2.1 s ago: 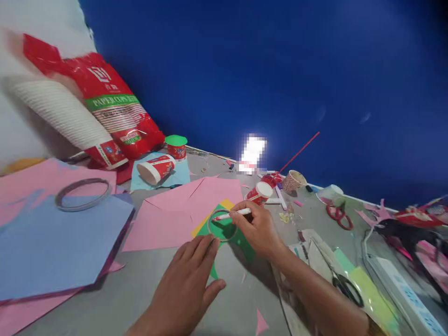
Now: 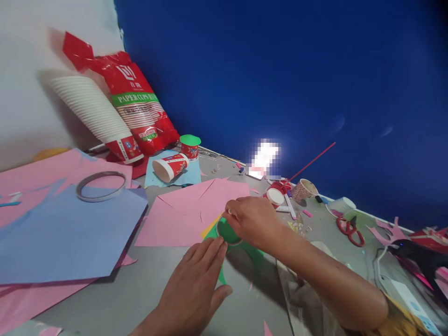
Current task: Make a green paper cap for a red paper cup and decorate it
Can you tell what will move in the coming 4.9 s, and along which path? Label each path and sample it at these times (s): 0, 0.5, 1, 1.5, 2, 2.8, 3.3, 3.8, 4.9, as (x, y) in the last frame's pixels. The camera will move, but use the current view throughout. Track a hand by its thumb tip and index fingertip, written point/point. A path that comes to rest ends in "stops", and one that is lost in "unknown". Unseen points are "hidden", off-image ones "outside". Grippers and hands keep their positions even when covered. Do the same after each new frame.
green paper sheet: (232, 243) (232, 243) (232, 243) (232, 243) (232, 243) (224, 232) (191, 244) (231, 212) (254, 218)
small metal ring: (230, 231) (229, 228) (232, 228) (218, 215) (181, 213) stops
white marker with red tip: (229, 214) (240, 229) (302, 232) (315, 216) (297, 210) (297, 205) stops
black-handled scissors: (355, 302) (355, 302) (355, 302) (355, 302) (355, 302) (355, 302) (348, 295) (366, 305) (284, 254)
left hand: (223, 284)/(227, 249) (222, 281)/(230, 248) (225, 250)/(230, 223) (226, 225)/(219, 190) (210, 239)/(200, 244) (213, 236)/(208, 219) (204, 250)/(202, 222) (242, 263)/(233, 232) (260, 211)/(257, 207)
right hand: (226, 213)/(231, 218) (237, 228)/(233, 231) (297, 227)/(293, 231) (313, 217)/(306, 210) (301, 217)/(296, 213) (326, 235)/(322, 240) (347, 302)/(352, 309) outside/(300, 282) (286, 279)/(262, 267)

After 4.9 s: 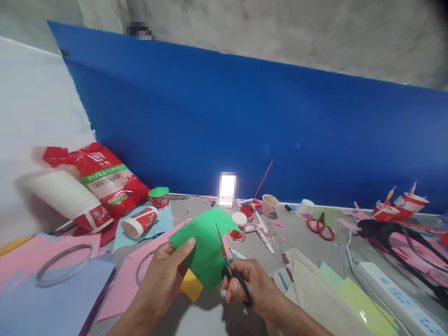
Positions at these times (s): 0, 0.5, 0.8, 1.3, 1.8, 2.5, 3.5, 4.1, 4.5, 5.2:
green paper sheet: (206, 245) (205, 239) (205, 240) (205, 240) (204, 241) (200, 245) (196, 252) (193, 255) (193, 257) (190, 260)
black-handled scissors: (230, 267) (227, 262) (227, 265) (228, 266) (227, 267) (226, 269) (226, 274) stops
left hand: (201, 236)/(207, 234) (203, 240)/(206, 237) (202, 240)/(206, 238) (205, 246)/(205, 236) (201, 241)/(203, 236) (201, 244)/(202, 236) (195, 240)/(198, 235) (195, 239)/(199, 239) (197, 242)/(201, 239) (195, 245)/(197, 241)
right hand: (227, 287)/(227, 292) (229, 285)/(225, 297) (226, 288)/(226, 297) (227, 289)/(227, 299) (225, 290)/(228, 300) (221, 294)/(230, 300) (219, 298)/(230, 303) (220, 300)/(229, 304) stops

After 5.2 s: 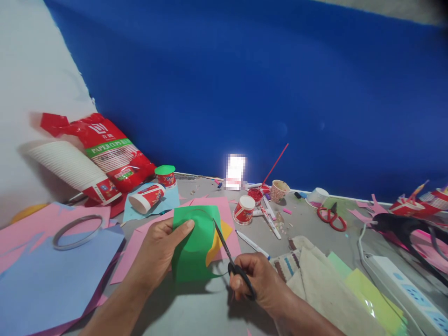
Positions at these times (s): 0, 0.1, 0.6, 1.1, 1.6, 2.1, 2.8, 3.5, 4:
green paper sheet: (195, 243) (195, 244) (193, 248) (191, 251) (195, 251) (192, 254) (185, 264) (181, 266) (180, 266)
left hand: (200, 226)/(202, 222) (199, 224)/(202, 221) (198, 223)/(203, 223) (197, 221)/(199, 224) (200, 222)/(203, 229) (199, 218)/(201, 229) (201, 220)/(197, 242) (201, 219)/(198, 238) (199, 221)/(198, 243)
right hand: (226, 282)/(234, 285) (227, 283)/(235, 286) (226, 283)/(236, 286) (224, 284)/(237, 286) (227, 281)/(236, 286) (228, 284)/(237, 288) (223, 291)/(237, 290) stops

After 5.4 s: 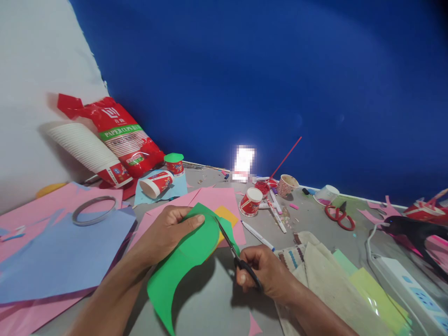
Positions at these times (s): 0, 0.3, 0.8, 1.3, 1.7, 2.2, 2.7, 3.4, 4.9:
green paper sheet: (183, 254) (182, 257) (178, 262) (179, 261) (179, 263) (177, 265) (175, 268) (173, 272) (191, 245)
black-handled scissors: (237, 259) (237, 260) (237, 263) (239, 262) (238, 262) (239, 263) (242, 263) (244, 264) (247, 249)
left hand: (209, 217)/(202, 234) (209, 221)/(205, 236) (211, 223)/(205, 240) (211, 224)/(208, 238) (211, 226)/(209, 241) (209, 226)/(208, 242) (209, 230)/(214, 238) (209, 236)/(208, 250) (194, 211)/(193, 229)
right hand: (229, 286)/(242, 281) (229, 286)/(242, 281) (230, 291)/(244, 284) (232, 293)/(245, 284) (231, 291)/(246, 284) (231, 291)/(245, 282) (234, 292)/(251, 283) (241, 292)/(256, 283) (244, 271)/(254, 272)

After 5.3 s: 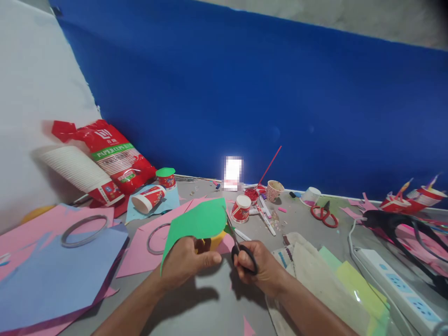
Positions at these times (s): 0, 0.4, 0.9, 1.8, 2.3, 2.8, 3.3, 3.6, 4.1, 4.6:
green paper sheet: (186, 236) (188, 221) (191, 220) (189, 221) stops
black-handled scissors: (237, 245) (230, 254) (231, 253) (231, 251) (232, 252) (231, 253) (230, 257) stops
right hand: (235, 258)/(237, 267) (231, 267)/(231, 277) (234, 267)/(230, 277) (229, 264)/(232, 274) (228, 264)/(233, 274) (230, 265)/(234, 276) (223, 273)/(233, 278) (225, 271)/(233, 277) stops

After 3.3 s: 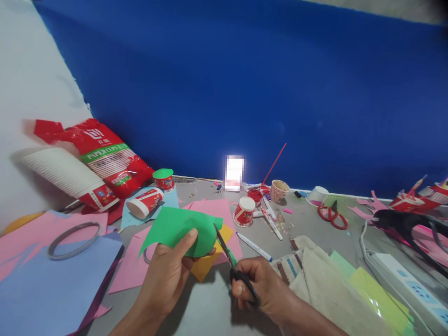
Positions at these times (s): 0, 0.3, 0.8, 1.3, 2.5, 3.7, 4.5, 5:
green paper sheet: (182, 230) (181, 230) (182, 230) (184, 231) hidden (186, 239) (186, 244) (184, 245)
black-handled scissors: (234, 269) (235, 268) (235, 268) (235, 269) (235, 272) (234, 276) (235, 280) (235, 280)
right hand: (228, 291)/(238, 292) (229, 289)/(238, 292) (230, 287)/(238, 292) (233, 290)/(240, 293) (228, 300)/(241, 296) (228, 302)/(240, 302) (231, 309)/(239, 305) (232, 312)/(241, 303)

